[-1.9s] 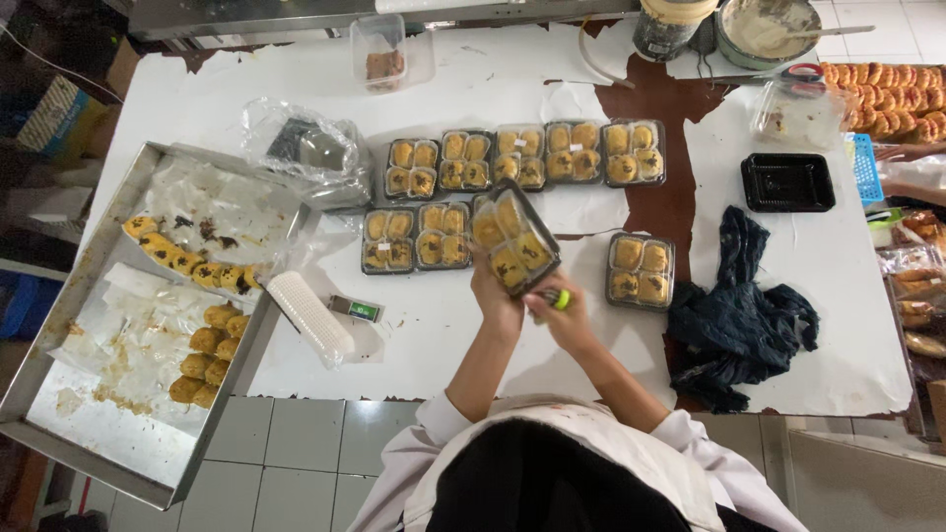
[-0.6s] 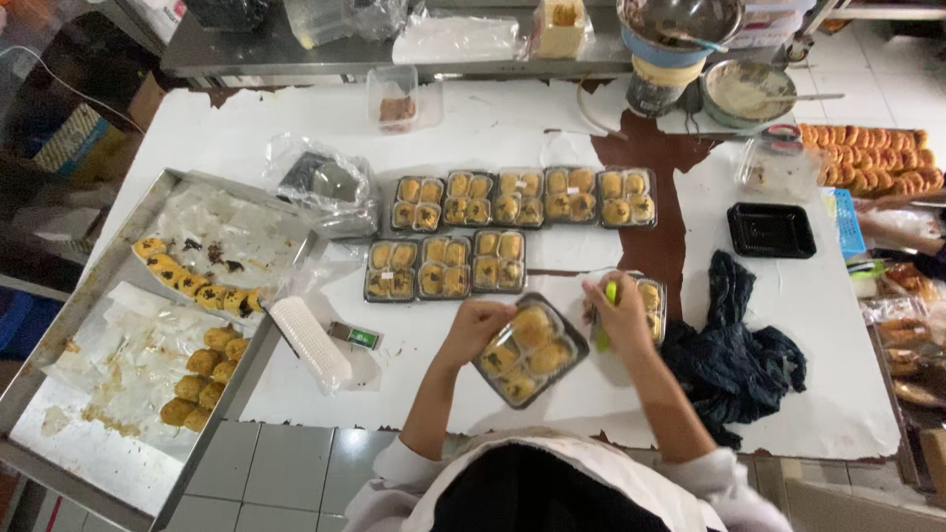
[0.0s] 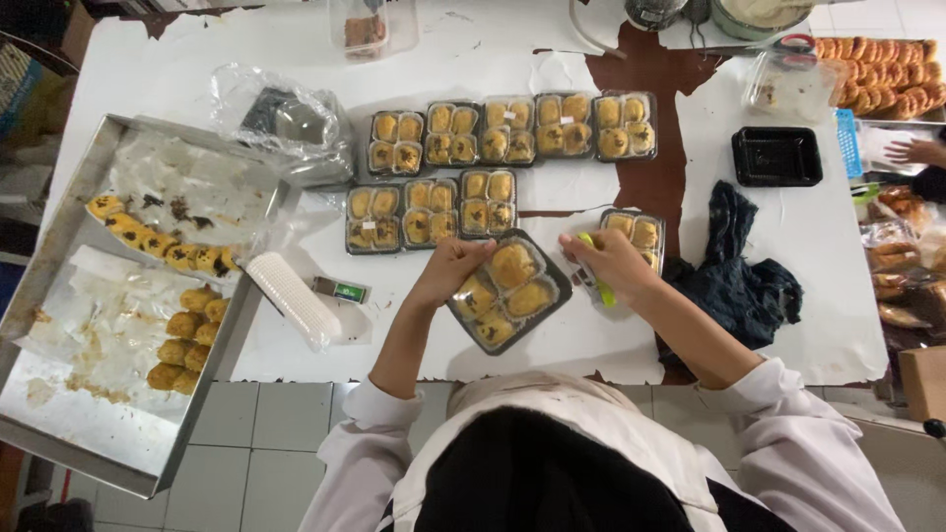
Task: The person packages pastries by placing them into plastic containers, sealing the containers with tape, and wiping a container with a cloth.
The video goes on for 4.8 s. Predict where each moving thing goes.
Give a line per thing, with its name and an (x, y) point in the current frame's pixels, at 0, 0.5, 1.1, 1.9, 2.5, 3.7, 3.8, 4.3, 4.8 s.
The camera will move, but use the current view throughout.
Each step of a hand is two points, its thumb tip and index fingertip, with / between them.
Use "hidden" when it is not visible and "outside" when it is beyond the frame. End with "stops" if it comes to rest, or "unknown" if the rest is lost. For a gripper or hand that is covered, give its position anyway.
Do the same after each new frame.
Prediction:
lime green stapler: (596, 269) (593, 260) (605, 254) (618, 238) hidden (570, 320) (564, 337) (561, 337) (584, 287)
lidded plastic box of four pastries: (508, 291) (516, 298) (533, 283) (546, 277) (515, 190) (544, 256) (542, 275) (530, 286) (536, 244)
left hand: (489, 244)/(497, 269) (528, 249)/(521, 281) (550, 235)/(529, 264) (557, 221)/(546, 255) (488, 210)/(510, 212) (532, 248)/(532, 254) (527, 265)/(527, 269) (515, 274)/(514, 286) (519, 240)/(520, 244)
right hand: (563, 236)/(568, 263) (569, 271)/(587, 262) (586, 223)/(598, 240) (600, 237)/(601, 215) (575, 193)/(576, 226) (580, 274)/(569, 286) (572, 297)/(561, 311) (577, 300)/(546, 317) (600, 226)/(568, 268)

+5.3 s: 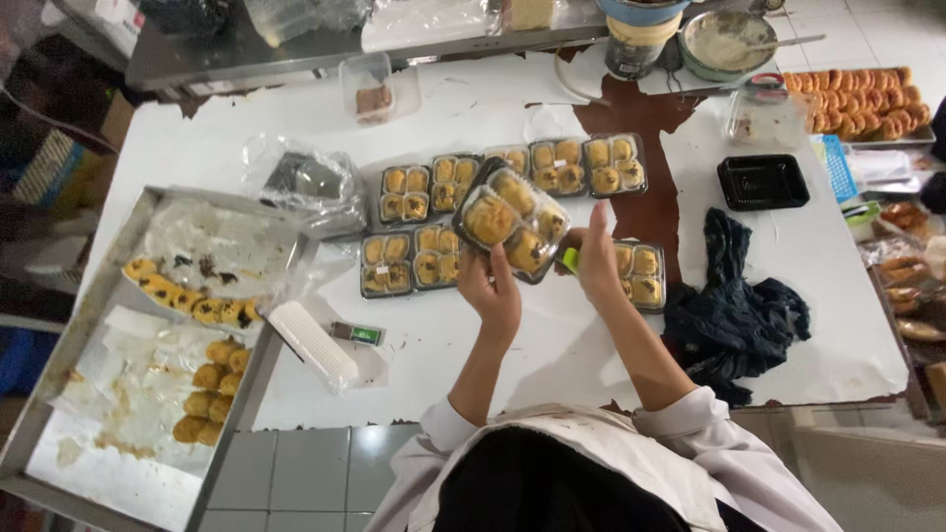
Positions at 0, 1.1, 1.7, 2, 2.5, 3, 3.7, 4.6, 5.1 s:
lime green stapler: (569, 260) (620, 289) (604, 273) (518, 264) (541, 259) (558, 262) (564, 268) (565, 291) (582, 362)
lidded plastic box of four pastries: (511, 220) (550, 251) (561, 270) stops
lidded plastic box of four pastries: (485, 239) (485, 239) (485, 239) (482, 244) (494, 228) (499, 213) (505, 218) (501, 291) (514, 366)
left hand: (496, 245)/(498, 235) (519, 253)/(519, 270) (520, 256)/(510, 251) (467, 216)/(452, 224) (469, 200)/(465, 204) (460, 220)/(482, 221) (469, 239)/(487, 229) (456, 298)/(471, 315) (472, 356)/(498, 368)
right hand: (603, 208)/(555, 253) (638, 244)/(613, 262) (581, 268)/(596, 251) (490, 252)/(507, 264) (515, 245)/(525, 243) (548, 228)/(546, 234) (547, 245)/(548, 252) (544, 283)/(547, 270) (561, 356)/(554, 350)

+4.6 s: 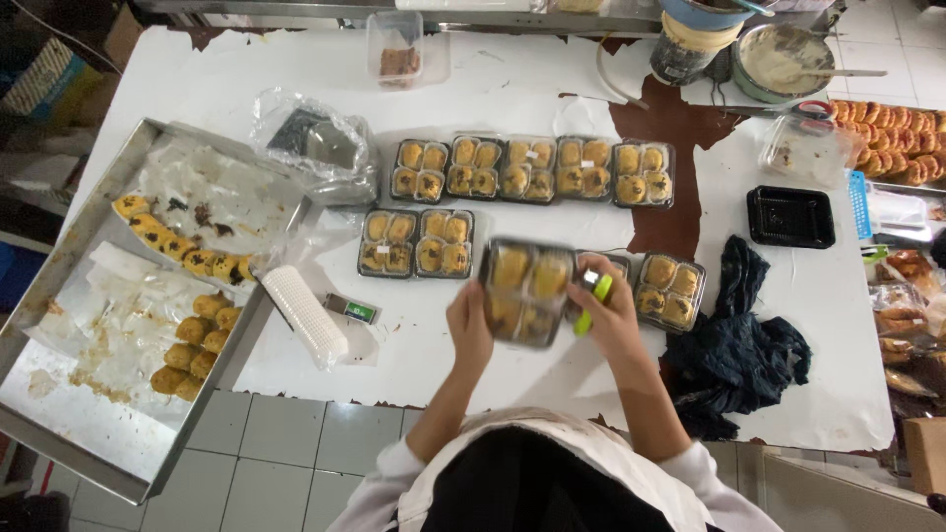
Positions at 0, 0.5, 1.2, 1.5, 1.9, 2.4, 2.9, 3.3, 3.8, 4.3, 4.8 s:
lime green stapler: (591, 301) (594, 375) (613, 388) (585, 346) (570, 333) (579, 330) (622, 296) (627, 308) (619, 379) (604, 332) (620, 333)
lidded plastic box of four pastries: (526, 293) (528, 373) (538, 384) (547, 385) (553, 390) (559, 391) (537, 332) (527, 322) (510, 332) (546, 362) (565, 357)
left hand: (475, 290)/(486, 308) (484, 354)/(508, 368) (492, 358)/(500, 382) (508, 355)/(518, 376) (510, 357)/(527, 368) (515, 356)/(528, 379) (493, 301)/(504, 330) (482, 288)/(498, 311) (471, 293)/(486, 319) (518, 311)/(509, 345) (540, 308)/(535, 336)
right hand: (571, 289)/(575, 277) (574, 366)/(567, 358) (588, 397)/(588, 384) (553, 361)/(556, 346) (542, 350)/(548, 352) (545, 351)/(556, 355) (590, 288)/(602, 288) (601, 280)/(595, 291) (601, 354)/(599, 373) (589, 313)/(620, 320) (593, 298)/(598, 299)

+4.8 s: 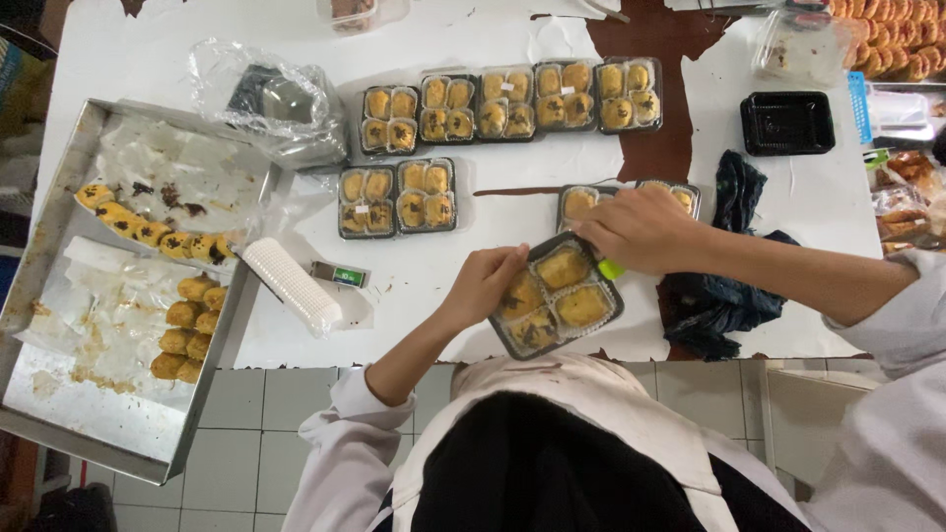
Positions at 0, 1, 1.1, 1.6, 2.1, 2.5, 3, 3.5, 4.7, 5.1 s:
lime green stapler: (608, 266) (559, 228) (556, 221) (566, 217) (559, 223) (572, 233) (556, 248) (666, 219) (475, 177) (518, 185)
lidded plastic box of four pastries: (553, 297) (480, 194) (482, 192) (484, 193) (500, 191) (518, 193) (504, 196) (528, 230) (525, 244) (525, 244)
lidded plastic box of four pastries: (426, 195) (426, 195) (426, 195) (426, 195) (426, 195) (426, 195) (426, 195) (426, 195) (409, 189) (420, 162)
lidded plastic box of four pastries: (671, 204) (671, 204) (671, 204) (671, 204) (671, 204) (671, 204) (671, 204) (660, 206) (652, 222) (652, 222)
left hand: (523, 249)/(522, 278) (451, 221)/(465, 204) (455, 224)/(465, 206) (463, 227)/(468, 210) (481, 224)/(484, 208) (501, 226)/(502, 213) (475, 220)/(482, 212) (500, 227)/(499, 225) (398, 229)/(405, 220) (392, 200)/(405, 185)
right hand: (577, 233)/(583, 233) (535, 222)/(557, 232) (531, 215)/(549, 229) (542, 201)/(564, 228) (575, 197)/(562, 213) (593, 183)/(580, 220) (581, 201)/(548, 234) (634, 220)/(663, 182) (448, 163)/(458, 174) (492, 153)/(492, 163)

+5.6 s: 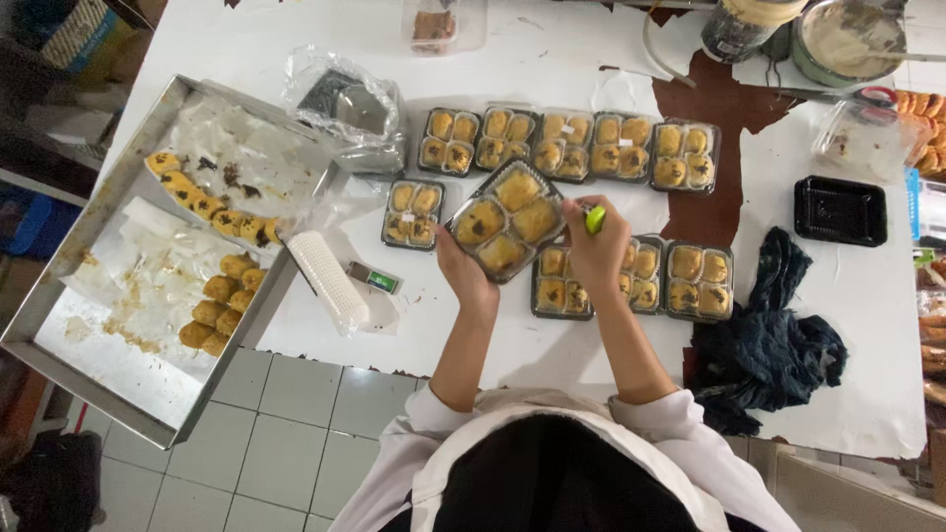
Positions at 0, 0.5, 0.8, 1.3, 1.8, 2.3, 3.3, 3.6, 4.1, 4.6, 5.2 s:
lime green stapler: (594, 220) (545, 260) (563, 271) (585, 394) (634, 378) (648, 382) (618, 336) (619, 314) (618, 319) (668, 378) (672, 359)
lidded plastic box of four pastries: (507, 220) (494, 196) (514, 204) (547, 340) (560, 366) (572, 362) (588, 365) (594, 368) (604, 375) (605, 374) (613, 379)
left hand: (438, 229)/(460, 213) (435, 233)/(450, 215) (450, 222)/(472, 219) (508, 310)/(512, 320) (512, 344)/(511, 364) (528, 335)/(526, 357) (553, 334)/(541, 353) (555, 333)/(543, 353) (563, 336)/(550, 356) (548, 334)/(539, 356) (569, 334)/(555, 355)
right hand: (568, 202)/(568, 212) (507, 261)/(519, 254) (529, 271)/(537, 267) (554, 412)/(547, 392) (599, 376)/(601, 366) (620, 372)/(625, 368) (582, 332)/(590, 324) (586, 325)/(582, 331) (581, 327)/(573, 334) (630, 401)/(636, 388) (654, 328)/(634, 342)

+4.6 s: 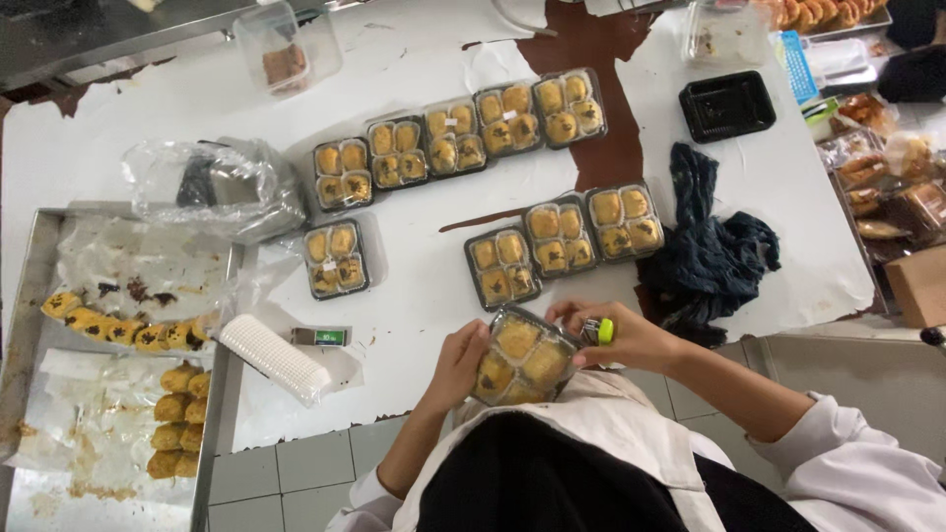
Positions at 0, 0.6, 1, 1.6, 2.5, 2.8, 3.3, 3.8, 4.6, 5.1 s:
lime green stapler: (599, 331) (600, 310) (601, 297) (607, 324) (598, 344) (597, 343) (595, 356) (594, 327) (578, 307) (568, 322)
left hand: (485, 327)/(485, 350) (503, 320)/(499, 344) (497, 318)/(500, 339) (487, 321)/(489, 345) (500, 300)/(503, 311) (496, 291)/(516, 310) (493, 300)/(506, 320) (495, 296)/(508, 316) (519, 295)/(520, 320) (524, 297)/(542, 306)
right hand: (572, 366)/(575, 351) (574, 287)/(563, 306) (560, 304)/(572, 301) (582, 360)/(581, 347) (574, 341)/(574, 340) (572, 343)/(571, 339) (576, 349)/(575, 346) (588, 303)/(572, 317) (567, 337)/(569, 308) (524, 297)/(584, 298)

